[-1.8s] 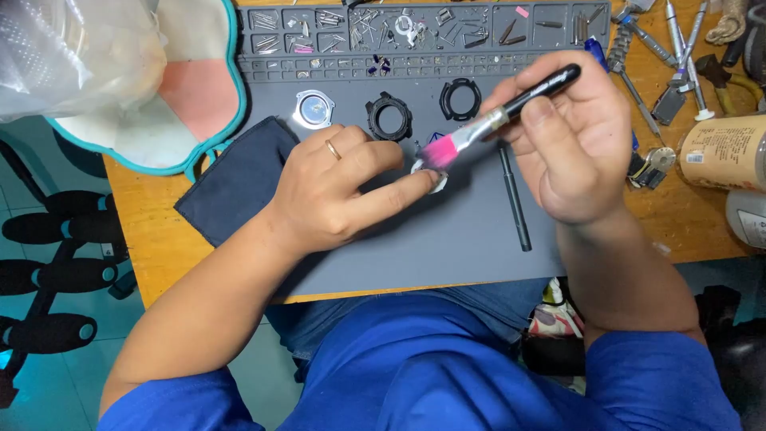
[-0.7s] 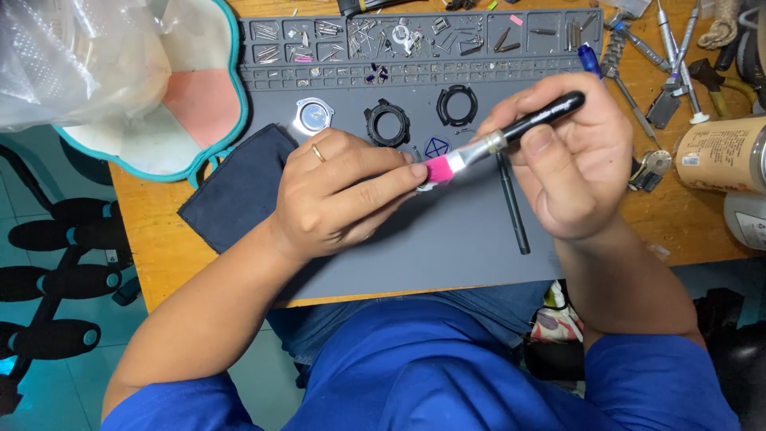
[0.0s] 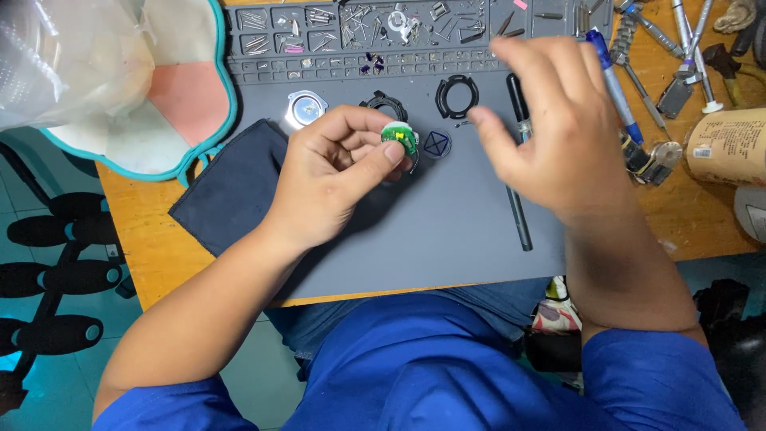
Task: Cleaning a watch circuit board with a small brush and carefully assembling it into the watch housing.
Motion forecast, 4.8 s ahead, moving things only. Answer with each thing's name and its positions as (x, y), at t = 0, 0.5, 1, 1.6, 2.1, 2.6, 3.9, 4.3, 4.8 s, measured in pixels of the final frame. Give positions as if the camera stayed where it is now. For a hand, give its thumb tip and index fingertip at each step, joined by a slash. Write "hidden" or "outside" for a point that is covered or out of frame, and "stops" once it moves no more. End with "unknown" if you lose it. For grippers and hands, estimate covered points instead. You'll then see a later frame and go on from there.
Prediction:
round green watch circuit board: (400, 139) (418, 158) (453, 114) (451, 118) (444, 149) (442, 146) (428, 140) (427, 140) (426, 146)
black watch housing: (383, 104) (383, 104) (377, 125) (387, 123) (410, 146) (420, 139) (422, 132) (422, 131) (416, 136)
left hand: (395, 152)/(397, 132) (417, 170)/(416, 156) (375, 131)/(370, 92) (403, 146)/(390, 81) (383, 151)/(403, 115) (400, 149)/(411, 120) (414, 162)/(423, 90) (414, 163)/(421, 93) (412, 170)/(417, 98)
right hand: (481, 107)/(497, 46) (421, 167)/(428, 136) (450, 121)/(460, 95) (443, 129)/(459, 98) (441, 162)/(452, 126) (434, 158)/(448, 123) (427, 148)/(436, 121) (425, 147)/(434, 121) (422, 157)/(435, 126)

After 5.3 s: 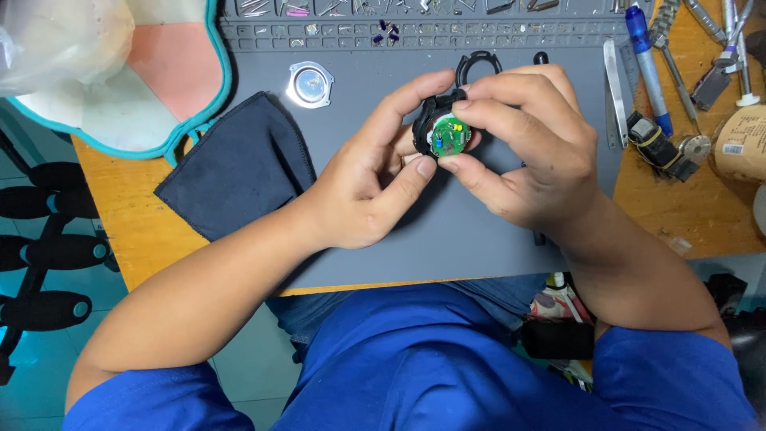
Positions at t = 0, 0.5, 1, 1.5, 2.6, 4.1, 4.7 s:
round green watch circuit board: (449, 135) (445, 135) (448, 136) (522, 72) (441, 126) (472, 81) (470, 78)
black watch housing: (438, 123) (437, 125) (438, 125) (344, 44) (435, 124) (396, 84) (397, 86)
left hand: (430, 163)/(442, 79) (429, 164)/(440, 79) (431, 161)/(444, 82) (345, 75)/(309, 7) (427, 156)/(442, 79) (392, 118)/(382, 35) (390, 120)/(385, 39)
right hand: (441, 144)/(464, 111) (440, 144)/(460, 114) (443, 142)/(463, 117) (513, 88)/(537, 57) (443, 134)/(459, 112) (481, 88)/(494, 59) (474, 91)/(485, 53)

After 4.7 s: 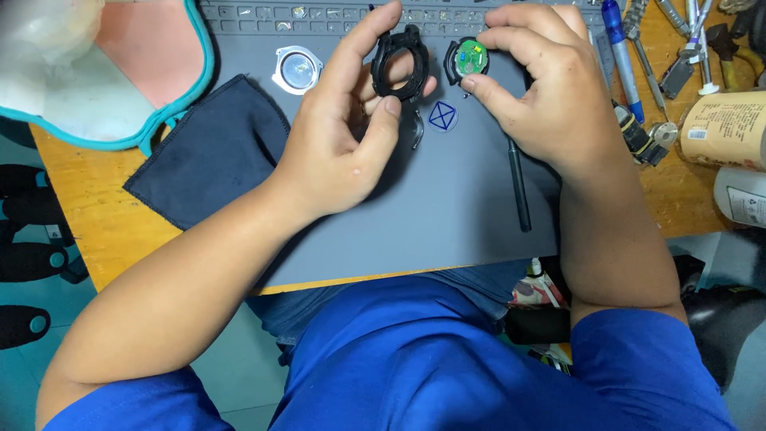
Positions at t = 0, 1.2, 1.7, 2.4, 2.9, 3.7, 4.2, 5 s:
small brush with pink bristles and black handle: hidden (557, 84) (505, 112) (489, 127) (548, 119) (526, 108) (464, 170) hidden
black watch housing: (400, 65) (423, 77) (429, 91) (418, 100) (424, 103) (422, 127) (415, 138) (402, 94)
left hand: (392, 100)/(389, 14) (388, 89)/(423, 24) (410, 120)/(428, 43) (410, 131)/(416, 67) (413, 135)/(421, 73) (422, 151)/(421, 91) (437, 173)/(414, 99) (378, 96)/(417, 77)
right hand: (468, 76)/(479, 37) (559, 102)/(585, 35) (462, 97)/(475, 83) (445, 133)/(458, 115) (496, 129)/(528, 102) (488, 94)/(499, 95) (423, 163)/(431, 163) (485, 78)/(506, 5)

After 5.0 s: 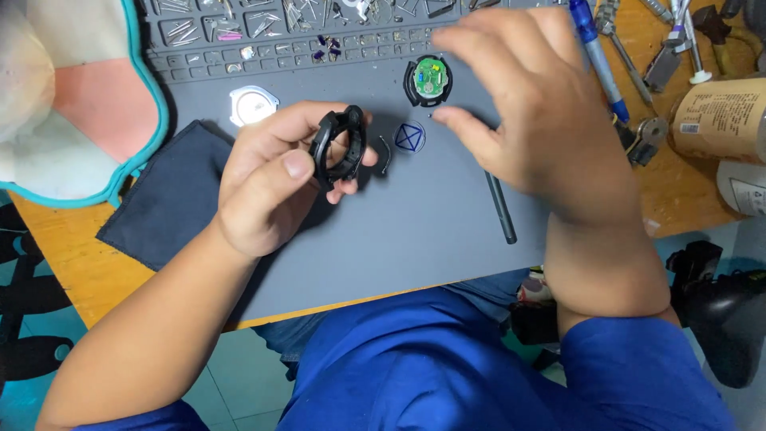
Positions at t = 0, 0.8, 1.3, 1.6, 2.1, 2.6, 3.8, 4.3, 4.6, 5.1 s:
round green watch circuit board: (430, 78) (433, 75) (434, 70) (415, 112) (381, 172) stops
black watch housing: (339, 147) (343, 143) (342, 146) (309, 172) (340, 194) (335, 193) (334, 185) stops
left hand: (304, 161)/(361, 121) (310, 149)/(363, 128) (310, 141)/(366, 81) (268, 101)/(355, 162) (339, 150)/(393, 149) (356, 187)/(397, 181) (359, 187)/(392, 177) (359, 188)/(388, 193) (359, 185)/(390, 178) (355, 185)/(391, 178)
right hand: (436, 111)/(441, 41) (431, 90)/(431, 54) (438, 88)/(426, 46) (408, 129)/(426, 95) (380, 186)/(400, 172) (380, 188)/(405, 174) (383, 189)/(392, 152) (378, 194)/(398, 172) (370, 190)/(387, 187) (370, 183)/(382, 175)

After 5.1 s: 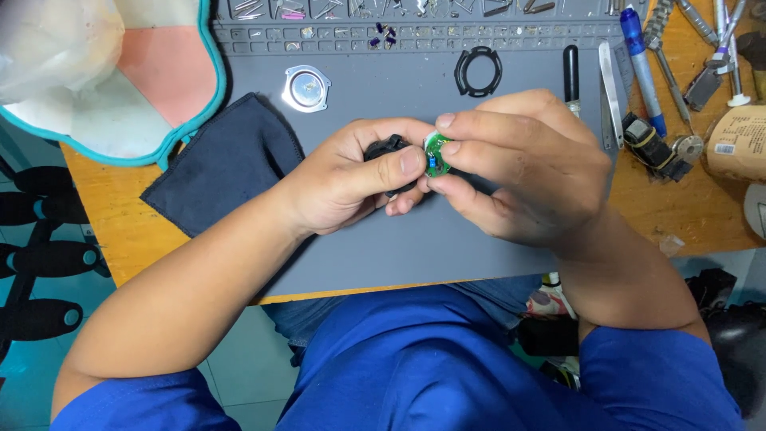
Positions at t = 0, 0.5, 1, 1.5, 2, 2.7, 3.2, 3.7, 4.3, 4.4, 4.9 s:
round green watch circuit board: (437, 154) (436, 152) (440, 167) (424, 152) (427, 142) (435, 141) stops
black watch housing: (389, 159) (389, 158) (389, 167) (398, 133) (420, 128) (429, 128) stops
left hand: (417, 158)/(448, 157) (418, 158)/(446, 160) (426, 172)/(433, 187) (383, 110)/(434, 85) (403, 123)/(442, 84) (408, 134)/(411, 127) (409, 139)/(410, 140) (414, 140)/(419, 143) (411, 140)/(421, 142) (414, 142)/(421, 142) (404, 134)/(416, 146)
right hand: (429, 159)/(446, 150) (430, 155)/(444, 149) (438, 176)/(447, 158) (416, 156)/(433, 153) (424, 144)/(436, 146) (431, 141)/(445, 148) stops

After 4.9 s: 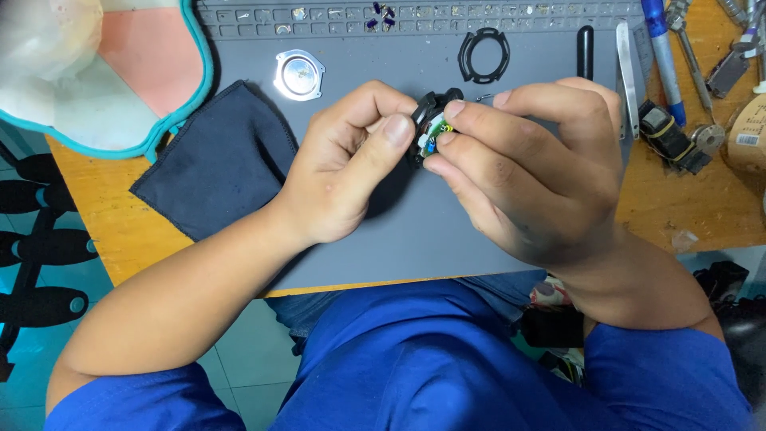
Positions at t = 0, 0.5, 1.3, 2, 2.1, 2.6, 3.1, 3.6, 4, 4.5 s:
round green watch circuit board: (436, 135) (434, 134) (431, 136) (433, 138) (431, 138) (429, 142) (425, 138) (421, 153) (422, 151) (423, 146)
black watch housing: (432, 123) (432, 122) (430, 123) (430, 129) (430, 130) (431, 134) (421, 131) (420, 147) (420, 144) (421, 140)
left hand: (401, 125)/(415, 138) (411, 136)/(427, 135) (409, 130)/(426, 135) (402, 137)/(423, 138) (399, 135)/(426, 135) (400, 141)/(422, 142) (422, 157)/(412, 146) (415, 154)/(415, 152) (417, 151)/(409, 155) (418, 146)/(400, 149)
right hand: (435, 132)/(447, 144) (435, 130)/(446, 135) (433, 136)/(440, 130) (440, 145)/(444, 142) (448, 147)/(439, 137) (448, 150)/(450, 140) (445, 148)/(441, 145) (445, 143)/(450, 111) (448, 140)/(446, 115) (447, 135)/(448, 111)

